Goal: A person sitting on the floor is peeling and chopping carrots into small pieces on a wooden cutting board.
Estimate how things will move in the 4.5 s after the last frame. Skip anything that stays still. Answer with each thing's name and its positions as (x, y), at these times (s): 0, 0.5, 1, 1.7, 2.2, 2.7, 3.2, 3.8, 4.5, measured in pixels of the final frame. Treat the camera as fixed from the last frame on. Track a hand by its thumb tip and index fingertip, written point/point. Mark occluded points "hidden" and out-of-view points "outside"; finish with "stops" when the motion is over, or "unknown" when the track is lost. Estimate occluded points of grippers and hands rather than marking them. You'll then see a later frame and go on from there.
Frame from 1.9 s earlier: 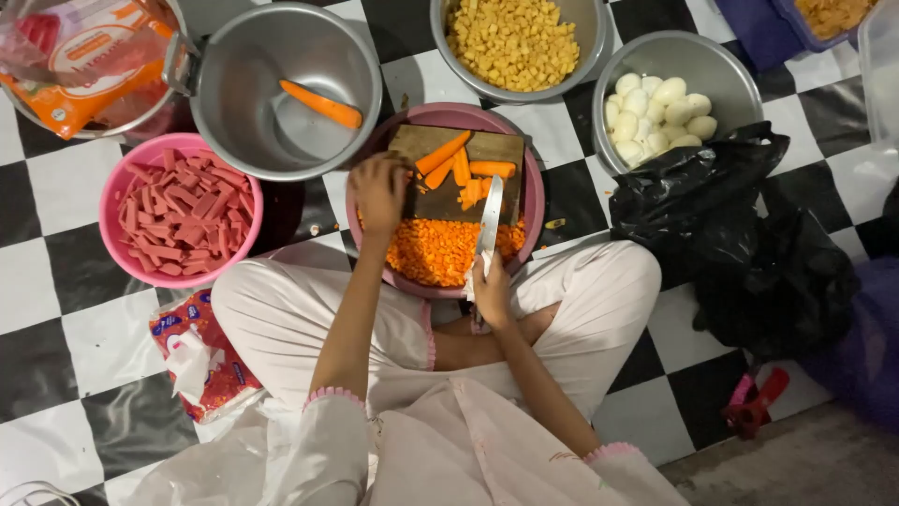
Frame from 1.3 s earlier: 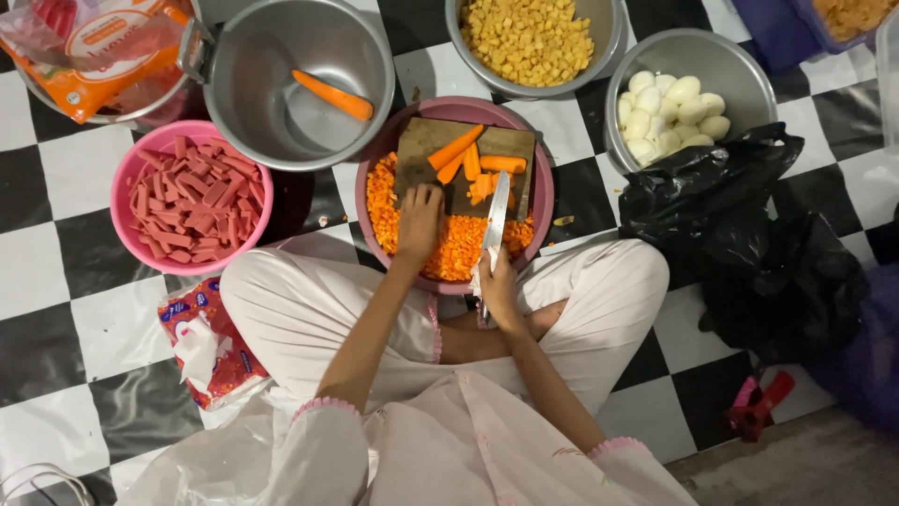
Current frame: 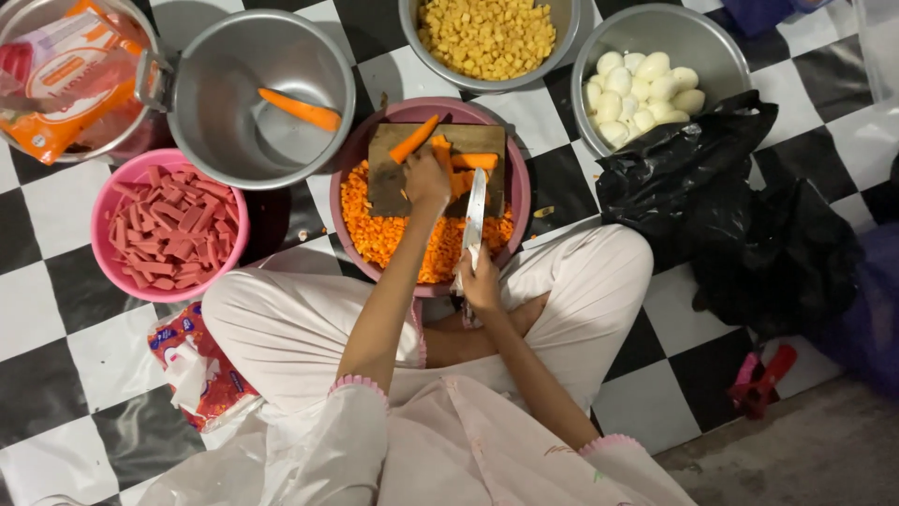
kitchen knife: (473, 225) (478, 224) (478, 224) (417, 192) (415, 189) (409, 184) (417, 180) (400, 185) (409, 178)
short carrot slices: (440, 152) (445, 147) (396, 194) (394, 193) (393, 192) (399, 190) stops
left hand: (441, 160)/(431, 150) (456, 160)/(435, 150) (391, 186)/(378, 188) (395, 201)/(383, 197) (392, 198)/(389, 196) (397, 199)/(396, 195) (397, 198)/(390, 193) (394, 204)/(394, 196) (393, 199)/(396, 201)
right hand: (470, 252)/(474, 244) (470, 252)/(480, 235) (470, 257)/(483, 241) (428, 227)/(436, 209) (426, 224)/(435, 206) (428, 221)/(434, 201) (429, 204)/(437, 196) (417, 222)/(426, 202) (422, 212)/(435, 193)

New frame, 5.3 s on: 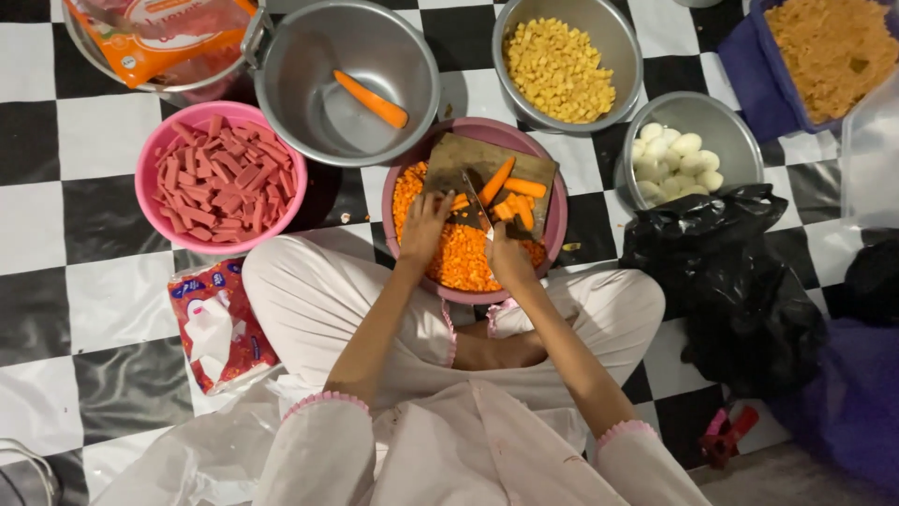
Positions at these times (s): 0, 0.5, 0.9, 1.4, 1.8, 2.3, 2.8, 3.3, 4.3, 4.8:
kitchen knife: (479, 207) (483, 207) (471, 201) (462, 189) (460, 184) (455, 192) (453, 188) (451, 196) stops
left hand: (448, 216)/(452, 194) (434, 222)/(453, 192) (435, 210)/(442, 211) (438, 208)/(442, 211) (437, 210)/(440, 212) (439, 208)/(438, 216) (440, 222)/(447, 207) (438, 208)/(432, 220) (432, 205)/(436, 213) (446, 218)/(443, 219)
right hand: (489, 244)/(499, 231) (493, 237)/(499, 225) (485, 236)/(491, 226) (479, 228)/(485, 209) (475, 223)/(481, 211) (468, 228)/(472, 220) (468, 223)/(475, 207) (469, 234)/(473, 218) (465, 239)/(469, 226) (465, 230)/(471, 217)

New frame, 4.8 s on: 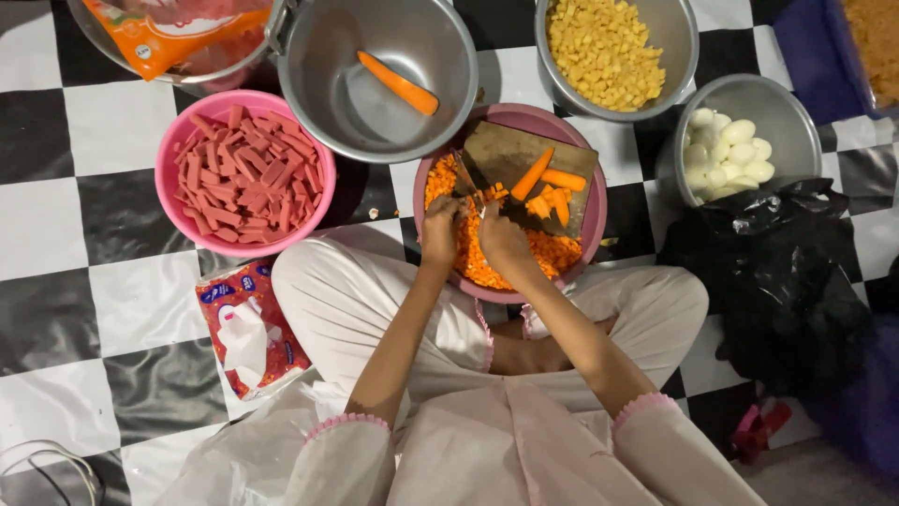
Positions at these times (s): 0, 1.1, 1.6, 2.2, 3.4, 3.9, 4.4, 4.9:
kitchen knife: (475, 187) (470, 191) (471, 196) (470, 192) (510, 217) (530, 237) (534, 238) (524, 224)
left hand: (471, 211)/(468, 212) (474, 213)/(465, 198) (469, 206)/(460, 201) (470, 203)/(466, 197) (451, 219)/(444, 201) (499, 212)/(482, 175) (462, 178)/(462, 162) (487, 174)/(482, 156)
right hand: (492, 225)/(497, 210) (487, 232)/(497, 216) (491, 237)/(494, 216) (486, 230)/(493, 211) (493, 257)/(506, 245) (516, 273)/(530, 257) (515, 274)/(534, 256) (501, 268)/(510, 259)

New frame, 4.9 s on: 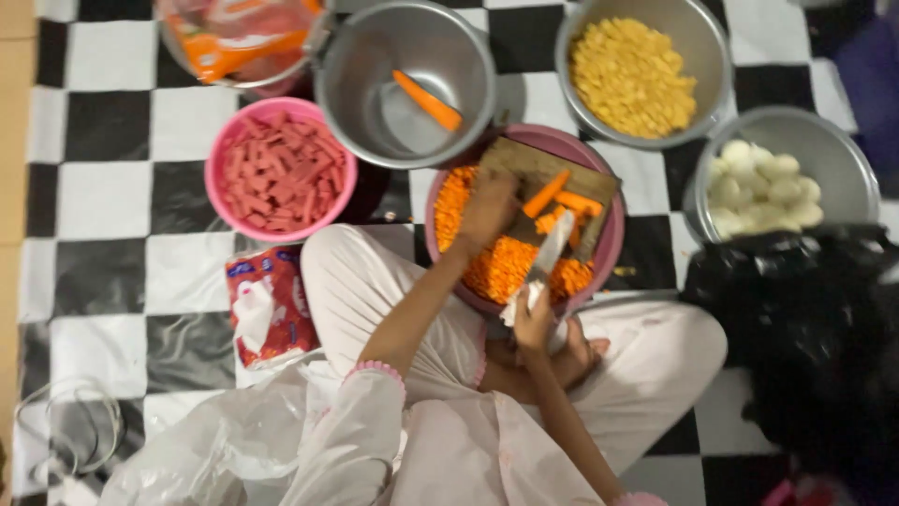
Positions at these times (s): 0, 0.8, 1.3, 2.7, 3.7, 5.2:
kitchen knife: (549, 253) (555, 261) (564, 257) (624, 255) (631, 276) (504, 247)
long tapered carrot piece: (545, 194) (545, 194) (542, 194) (528, 163) (440, 347) (449, 229)
left hand: (517, 198)/(515, 182) (503, 243)/(500, 236) (531, 218)/(530, 202) (538, 192)/(527, 180) (468, 384)/(428, 324) (467, 236)/(467, 218)
right hand: (519, 291)/(532, 286) (525, 276)/(546, 267) (533, 273)/(552, 267) (597, 269)/(602, 258) (588, 294)/(608, 286) (492, 286)/(512, 271)

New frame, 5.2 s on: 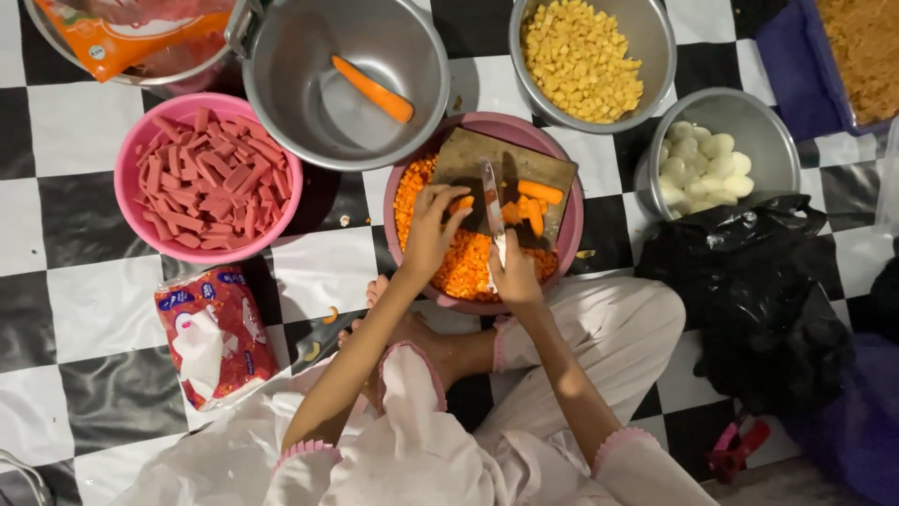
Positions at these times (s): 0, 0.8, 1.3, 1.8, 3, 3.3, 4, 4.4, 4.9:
kitchen knife: (494, 211) (471, 189) (467, 218) (468, 211) (470, 199) (467, 202) (467, 225) (468, 228) (495, 224)
long tapered carrot piece: (458, 205) (461, 209) (471, 205) (477, 205) (474, 203) (473, 204) (475, 207) (476, 211) (465, 211)
left hand: (469, 208)/(466, 190) (471, 208)/(467, 207) (470, 207)/(466, 209) (471, 210)/(466, 209) (473, 204)/(470, 201) (468, 206)/(473, 189) (469, 209)/(473, 202) (469, 208)/(474, 205) (465, 202)/(462, 199)
right hand: (490, 251)/(505, 233) (477, 238)/(489, 215) (478, 254)/(484, 235) (482, 250)/(487, 230) (482, 245)/(492, 223) (477, 251)/(486, 227) (481, 257)/(485, 240) (479, 253)/(485, 238) (492, 256)/(503, 246)

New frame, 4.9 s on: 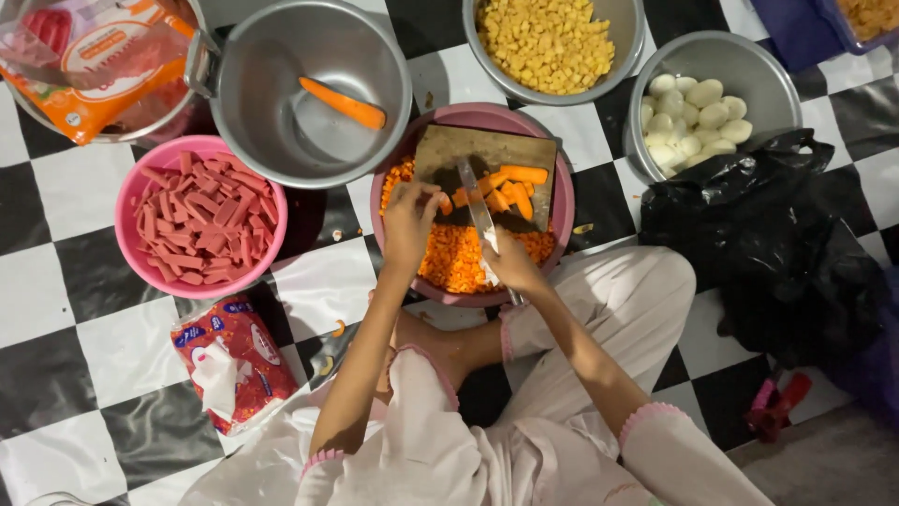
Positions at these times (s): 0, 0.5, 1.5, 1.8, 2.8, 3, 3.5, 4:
kitchen knife: (479, 211) (445, 179) (453, 193) (456, 207) (458, 219) (463, 208) (484, 212) (469, 206)
long tapered carrot piece: (441, 202) (444, 201) (440, 198) (440, 199) (412, 194) (429, 200) (426, 188) (437, 190)
left hand: (440, 193)/(436, 191) (444, 195)/(444, 199) (448, 194)/(441, 200) (447, 195)/(440, 202) (412, 194)/(388, 177) (412, 198)/(403, 178) (439, 207)/(413, 178) (454, 223)/(420, 179)
right hand: (479, 244)/(491, 232) (464, 226)/(470, 204) (474, 238)/(478, 215) (473, 242)/(475, 225) (477, 254)/(484, 234) (479, 251)/(477, 236) (493, 246)/(503, 229) (483, 246)/(490, 228)

